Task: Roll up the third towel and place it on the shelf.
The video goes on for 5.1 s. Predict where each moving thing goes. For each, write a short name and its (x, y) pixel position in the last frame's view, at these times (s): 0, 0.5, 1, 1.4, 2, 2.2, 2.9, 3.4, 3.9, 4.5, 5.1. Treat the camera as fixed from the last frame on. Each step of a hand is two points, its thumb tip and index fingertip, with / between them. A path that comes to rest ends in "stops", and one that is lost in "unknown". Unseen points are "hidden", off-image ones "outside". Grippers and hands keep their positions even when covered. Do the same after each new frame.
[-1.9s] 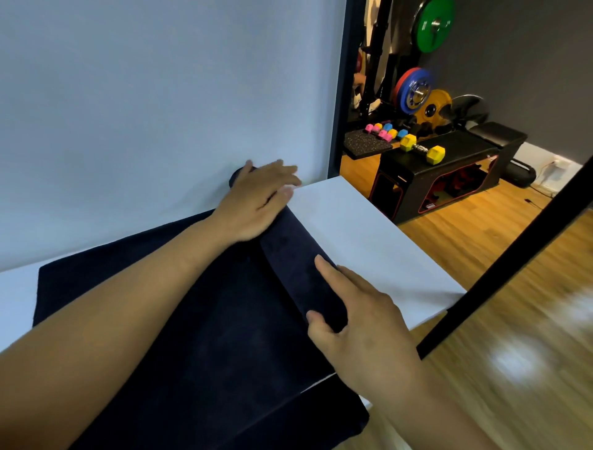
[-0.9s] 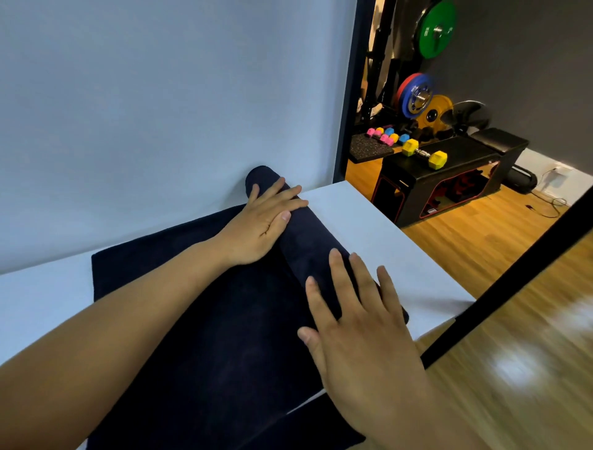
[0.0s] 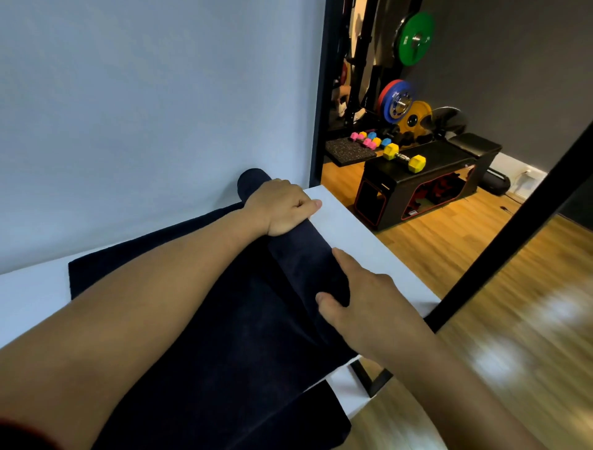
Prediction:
dark navy towel: (259, 292) (241, 300) (215, 318) (251, 301) (234, 299) (220, 297) (275, 275) (273, 273) (259, 282) (308, 262) (297, 272)
left hand: (317, 199)/(296, 221) (271, 211)/(291, 205) (212, 248)/(229, 225) (256, 201)/(272, 184) (223, 224)/(238, 202) (201, 237)/(214, 215) (284, 193)/(245, 165) (252, 197)/(265, 182) (230, 206)/(239, 198) (303, 197)/(325, 199) (287, 203)/(298, 212)
right hand: (319, 285)/(336, 236) (301, 324)/(315, 265) (241, 340)/(269, 264) (293, 301)/(316, 242) (280, 345)/(282, 281) (227, 353)/(248, 307) (289, 341)/(297, 277) (292, 358)/(290, 305) (272, 319)/(306, 247) (332, 331)/(335, 275) (300, 332)/(330, 256)

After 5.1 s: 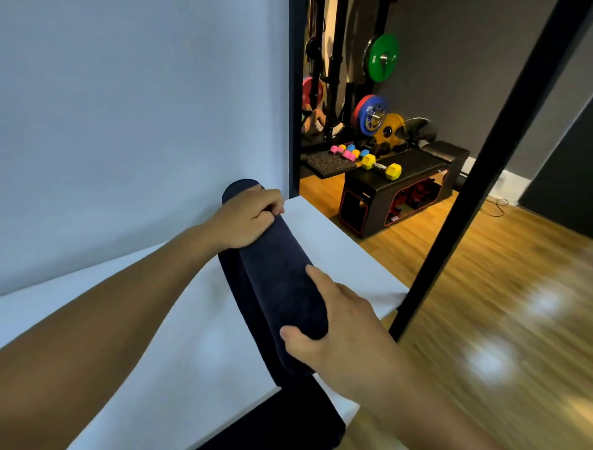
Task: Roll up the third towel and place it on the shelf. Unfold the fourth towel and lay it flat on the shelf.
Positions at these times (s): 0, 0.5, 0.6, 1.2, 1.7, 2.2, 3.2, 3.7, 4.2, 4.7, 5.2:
dark navy towel: (278, 274) (249, 279) (228, 298) (21, 372) outside outside hidden hidden hidden hidden outside
dark navy towel: (283, 422) (283, 422) (283, 422) (283, 422) (283, 422) (283, 422) outside outside outside outside outside
left hand: (266, 213)/(277, 221) (222, 260)/(222, 268) (192, 315)/(207, 287) outside outside outside outside outside outside outside unknown
right hand: (280, 322)/(305, 255) (330, 269)/(305, 226) (328, 263)/(295, 227) outside/(26, 413) outside outside outside outside (315, 438)/outside (362, 437)/(351, 435) (411, 379)/(394, 352)

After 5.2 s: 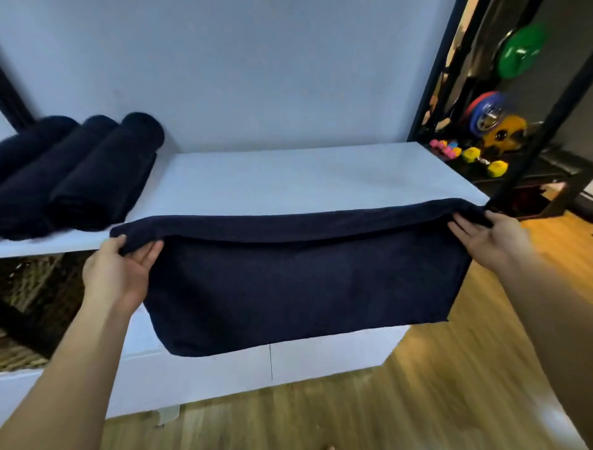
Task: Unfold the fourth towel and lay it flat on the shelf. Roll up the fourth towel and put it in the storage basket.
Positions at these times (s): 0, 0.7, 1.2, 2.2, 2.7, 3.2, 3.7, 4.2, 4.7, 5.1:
dark navy towel: (306, 278) (321, 230) (314, 209) (318, 189) (342, 181) (359, 180) (364, 182) (361, 185) (365, 186) (368, 180)
left hand: (126, 238)/(129, 230) (188, 169)/(192, 166) (202, 143)/(192, 143) (350, 156)/(348, 144) (394, 165)/(388, 151) (403, 159)/(412, 154) (416, 139)/(400, 149) (394, 136)/(402, 142) (402, 139)/(398, 132) (417, 148)/(422, 152)
right hand: (483, 215)/(473, 211) (428, 156)/(435, 156) (397, 128)/(401, 128) (403, 157)/(402, 152) (445, 170)/(455, 179) (453, 184)/(458, 186) (430, 186)/(433, 174) (441, 168)/(449, 176) (469, 194)/(463, 191) (427, 179)/(465, 171)

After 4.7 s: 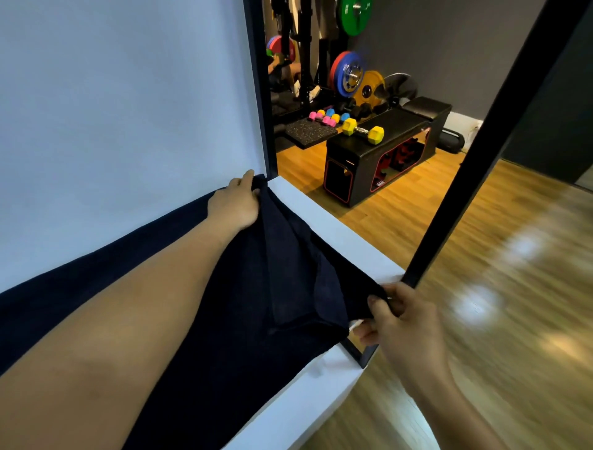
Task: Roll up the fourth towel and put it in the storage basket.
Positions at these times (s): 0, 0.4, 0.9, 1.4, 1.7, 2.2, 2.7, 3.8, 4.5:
dark navy towel: (218, 311) (215, 310) (218, 316) (226, 311) (225, 312) (232, 315) (204, 318) (181, 314) (174, 326)
left hand: (256, 187)/(248, 174) (280, 203)/(289, 202) (283, 204)/(278, 195) (271, 195)/(261, 181) (255, 197)/(260, 198) (258, 186)/(245, 184) (230, 187)/(233, 186) (231, 190)/(244, 192) (214, 200)/(218, 210)
right hand: (375, 295)/(365, 296) (303, 318)/(357, 257) (349, 278)/(349, 255) (332, 270)/(355, 251) (338, 268)/(339, 252) (331, 320)/(320, 313) (350, 314)/(334, 301) (340, 305)/(342, 293) (337, 339)/(324, 314)

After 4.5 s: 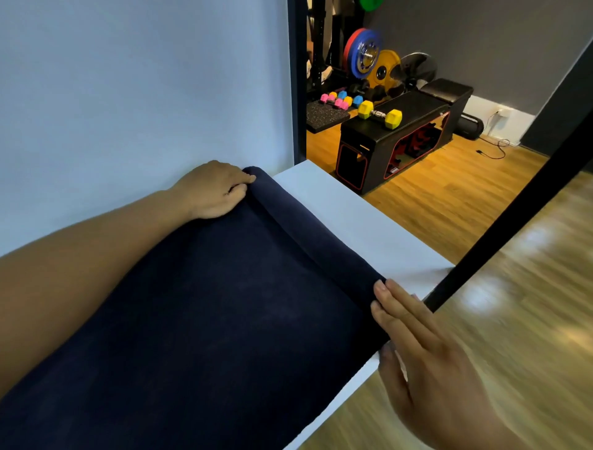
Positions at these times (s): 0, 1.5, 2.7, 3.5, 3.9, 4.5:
dark navy towel: (208, 315) (208, 314) (185, 336) (198, 331) (211, 327) (185, 331)
left hand: (243, 184)/(246, 195) (267, 204)/(295, 194) (228, 217)/(244, 207) (258, 209)/(280, 207) (252, 203)/(282, 184) (245, 216)/(250, 204)
right hand: (386, 335)/(368, 308) (339, 267)/(353, 265) (306, 316)/(307, 322) (329, 280)/(347, 247) (348, 290)/(349, 248) (302, 290)/(322, 292)

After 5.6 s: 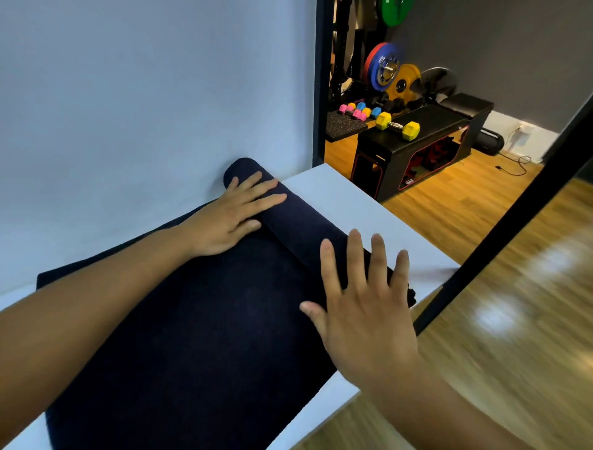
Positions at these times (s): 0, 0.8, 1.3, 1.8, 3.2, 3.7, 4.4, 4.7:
dark navy towel: (227, 302) (233, 284) (214, 303) (223, 292) (274, 275) (286, 267) (281, 272) (312, 257)
left hand: (260, 220)/(283, 194) (276, 211)/(309, 209) (236, 230)/(262, 205) (250, 218)/(292, 210) (296, 176)/(307, 176) (294, 180)/(319, 174) (281, 188)/(293, 192) (341, 169)/(317, 193)
right hand: (312, 293)/(337, 244) (321, 271)/(339, 221) (272, 318)/(294, 262) (294, 282)/(318, 266) (311, 267)/(329, 215) (340, 256)/(333, 205) (307, 279)/(326, 203) (347, 254)/(366, 194)

